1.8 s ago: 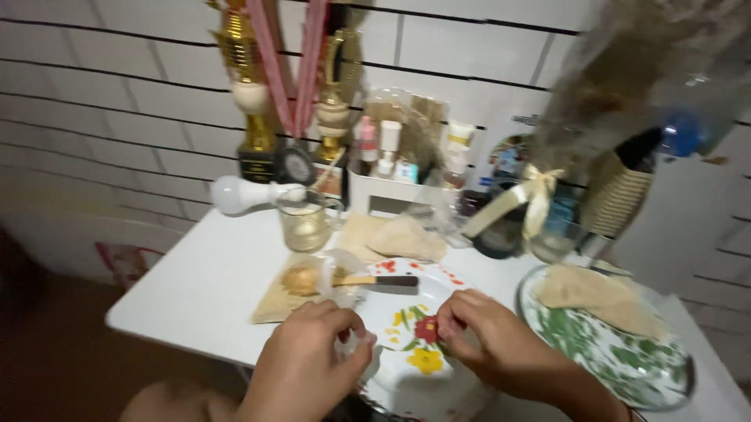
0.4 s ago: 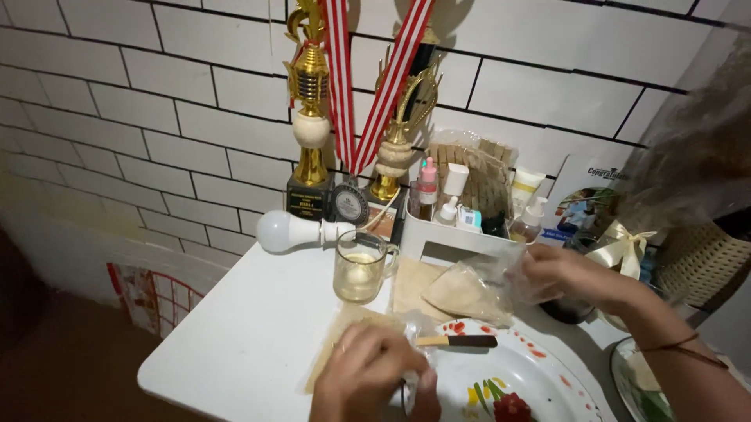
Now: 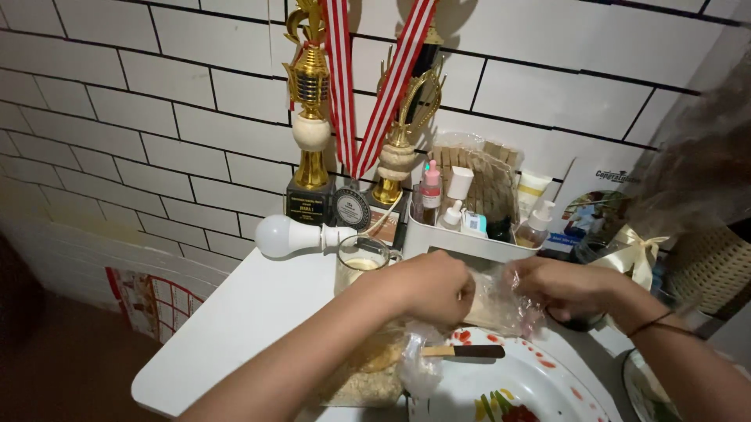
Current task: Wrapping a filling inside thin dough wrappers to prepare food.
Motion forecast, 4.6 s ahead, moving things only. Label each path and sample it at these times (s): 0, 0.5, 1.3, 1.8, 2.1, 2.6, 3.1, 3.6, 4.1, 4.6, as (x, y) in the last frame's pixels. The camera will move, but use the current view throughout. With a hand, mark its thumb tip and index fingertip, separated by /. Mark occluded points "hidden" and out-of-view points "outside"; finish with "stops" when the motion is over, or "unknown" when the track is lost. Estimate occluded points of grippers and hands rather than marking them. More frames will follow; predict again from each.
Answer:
thin dough wrapper: hidden hidden hidden hidden hidden (498, 282) (590, 207) outside outside outside
clear plastic bag of dough wrappers: (490, 301) (479, 305) (481, 308) (479, 302) (483, 302) (478, 315) (485, 311) (461, 300) stops
left hand: (459, 309)/(458, 311) (442, 330)/(445, 322) (441, 306)/(446, 312) (441, 307)/(440, 313) (431, 326)/(438, 314) (453, 279)/(456, 271) (467, 274)/(461, 266) (583, 417)/(588, 378) outside outside
right hand: (524, 292)/(507, 289) (496, 293)/(498, 288) (503, 300)/(503, 294) (507, 289)/(516, 283) (508, 285)/(510, 287) (524, 245)/(528, 241) (618, 173)/(617, 174) (681, 323)/(623, 321) outside outside

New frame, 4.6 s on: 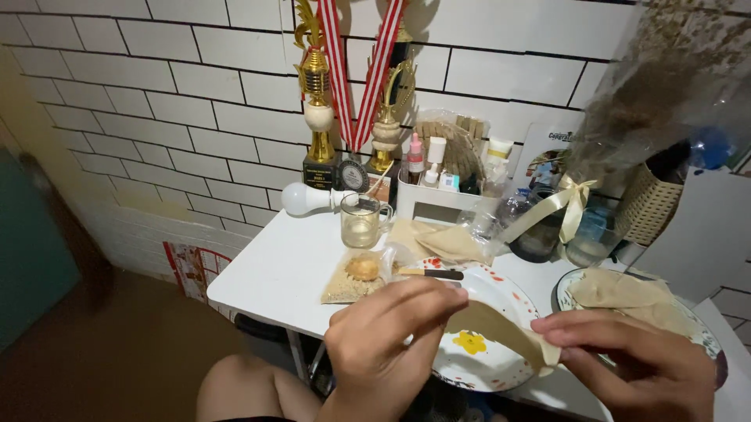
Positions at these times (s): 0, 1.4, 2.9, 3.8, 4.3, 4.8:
thin dough wrapper: (499, 329) (577, 377) (555, 382) (532, 365) (564, 371) (566, 393)
left hand: (450, 301)/(455, 288) (559, 346)/(582, 332) (572, 362)/(546, 341) (508, 336)/(521, 319) (567, 366)/(551, 345) (566, 385)/(577, 379)
right hand: (566, 348)/(559, 336) outside/(595, 401) (563, 379)/(560, 352) (576, 348)/(570, 328) (573, 343)/(599, 327) (590, 367)/(582, 358)

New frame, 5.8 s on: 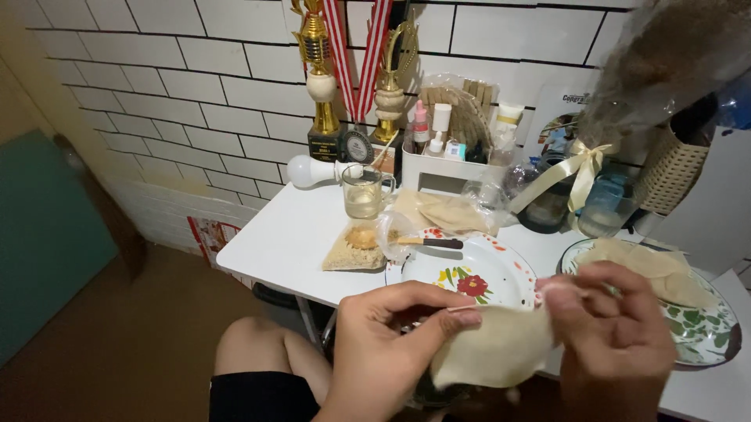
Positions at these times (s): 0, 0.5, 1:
thin dough wrapper: (493, 346) (509, 362) outside
left hand: (472, 320)/(468, 308) (492, 338)/(486, 312) (459, 410)/(447, 395)
right hand: (567, 297)/(583, 276) (519, 328)/(515, 318) (496, 356)/(487, 354)

